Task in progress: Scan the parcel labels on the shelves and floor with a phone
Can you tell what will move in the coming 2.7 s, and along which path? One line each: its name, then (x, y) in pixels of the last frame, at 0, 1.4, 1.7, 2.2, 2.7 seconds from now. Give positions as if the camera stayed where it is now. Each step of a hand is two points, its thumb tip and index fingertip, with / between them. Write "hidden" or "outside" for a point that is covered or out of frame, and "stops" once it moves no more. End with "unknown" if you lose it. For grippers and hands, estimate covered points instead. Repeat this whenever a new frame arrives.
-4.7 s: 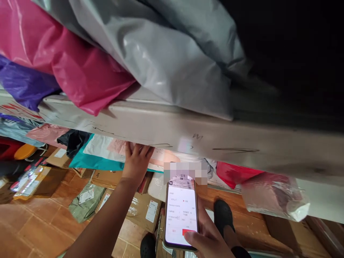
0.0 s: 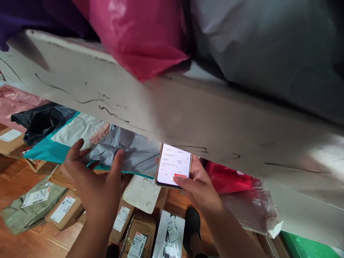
smartphone: (175, 161) (213, 206) (214, 213) (215, 222) (211, 224)
light grey mailer bag: (129, 150) (163, 150) (165, 152) (171, 153) (170, 154)
left hand: (121, 151)/(80, 139) (180, 164)/(188, 152) (181, 166)/(195, 157) (196, 166)/(214, 150) (193, 167)/(211, 161)
right hand: (171, 175)/(174, 154) (212, 222)/(215, 188) (217, 232)/(218, 195) (220, 242)/(216, 201) (214, 247)/(214, 201)

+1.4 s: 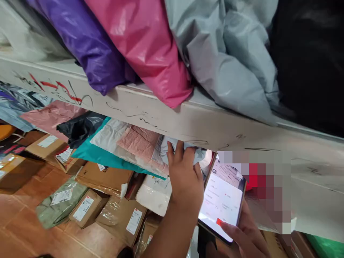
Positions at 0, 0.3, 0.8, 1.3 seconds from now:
smartphone: (223, 199) (224, 205) (225, 213) (221, 214)
light grey mailer bag: (175, 150) (177, 151) (181, 152) (181, 153)
left hand: (190, 161)/(196, 150) (191, 163)/(203, 154) (204, 162)/(219, 147) (202, 163)/(218, 157)
right hand: (222, 212)/(224, 184) (227, 220)/(227, 191) (230, 227)/(226, 196) (224, 228)/(224, 196)

